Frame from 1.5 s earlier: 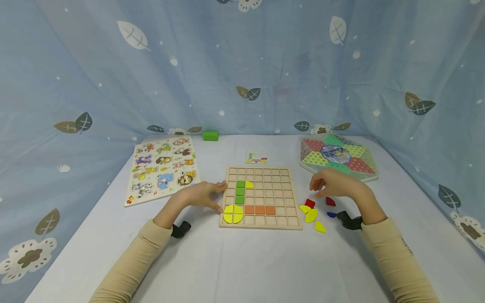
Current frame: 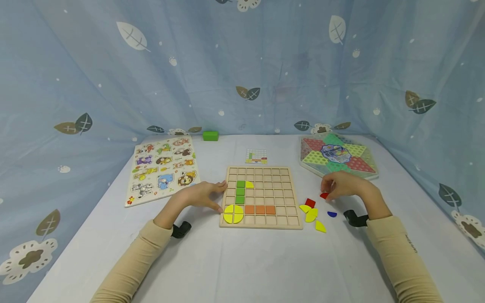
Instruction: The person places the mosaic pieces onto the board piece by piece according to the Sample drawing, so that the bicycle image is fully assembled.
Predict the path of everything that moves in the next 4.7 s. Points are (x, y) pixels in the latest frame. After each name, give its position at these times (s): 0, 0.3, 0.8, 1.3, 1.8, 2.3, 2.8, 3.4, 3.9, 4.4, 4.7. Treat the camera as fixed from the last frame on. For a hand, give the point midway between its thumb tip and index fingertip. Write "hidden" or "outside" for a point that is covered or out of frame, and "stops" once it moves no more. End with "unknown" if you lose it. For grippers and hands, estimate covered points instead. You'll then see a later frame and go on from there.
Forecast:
red quarter-circle tile: (324, 196) (323, 195) (316, 191) (296, 190) (282, 198) (279, 201) stops
right hand: (325, 198) (323, 198) (317, 195) (295, 194) (281, 203) (279, 206) (284, 201) (305, 203) (310, 205) (308, 202) (307, 201)

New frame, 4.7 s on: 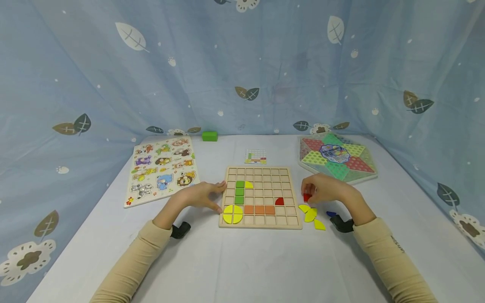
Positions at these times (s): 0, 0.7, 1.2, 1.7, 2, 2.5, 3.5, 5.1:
red square tile: (307, 197) (291, 198) stops
yellow quarter-circle tile: (305, 208) (305, 208) (305, 208) (305, 208) (305, 208) (305, 208) (302, 204) (281, 210)
right hand: (306, 200) (289, 202) (286, 204) (286, 204) (292, 203) (305, 208) (303, 209) (279, 215)

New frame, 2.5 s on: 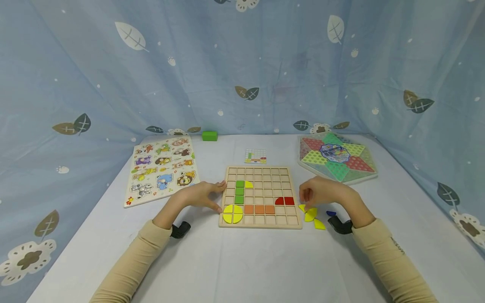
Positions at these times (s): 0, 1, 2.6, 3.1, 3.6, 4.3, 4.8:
yellow quarter-circle tile: (302, 207) (302, 204) (280, 209) stops
right hand: (304, 208) (303, 208) (279, 215) (283, 212) (305, 211) (311, 212) (311, 206)

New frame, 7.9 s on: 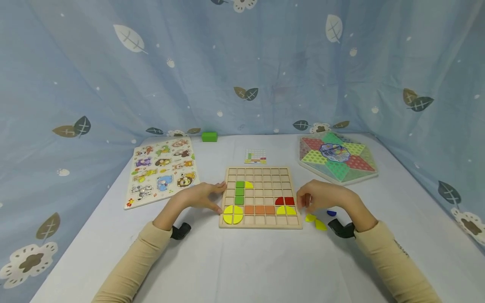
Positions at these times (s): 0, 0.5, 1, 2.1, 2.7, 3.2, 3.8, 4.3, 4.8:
yellow quarter-circle tile: (310, 219) (308, 217) (303, 208) (296, 204) (284, 215) (284, 216) stops
right hand: (304, 213) (308, 219) (305, 212) (298, 208) (284, 219) (286, 221) (283, 223) (286, 219) (301, 215)

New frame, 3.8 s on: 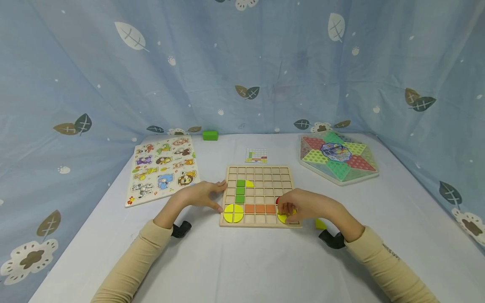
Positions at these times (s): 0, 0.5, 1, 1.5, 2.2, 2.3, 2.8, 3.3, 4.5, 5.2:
yellow quarter-circle tile: (320, 225) (320, 225) (320, 225) (320, 225) (320, 226) (319, 225) (304, 220) (295, 218) stops
right hand: (284, 222) (287, 218) (302, 214) (317, 225) (319, 232) (318, 232) (302, 228) (293, 225) (295, 222) (323, 219)

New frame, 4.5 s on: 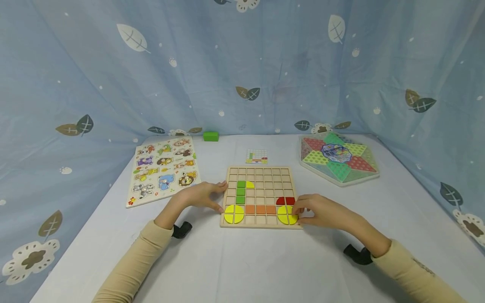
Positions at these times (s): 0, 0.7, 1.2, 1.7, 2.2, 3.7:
blue semicircle tile: (332, 214) (332, 214) (332, 214) (329, 211) (313, 204) (260, 216)
right hand: (296, 223) (323, 220) (333, 219) (331, 216) (314, 210) (258, 220)

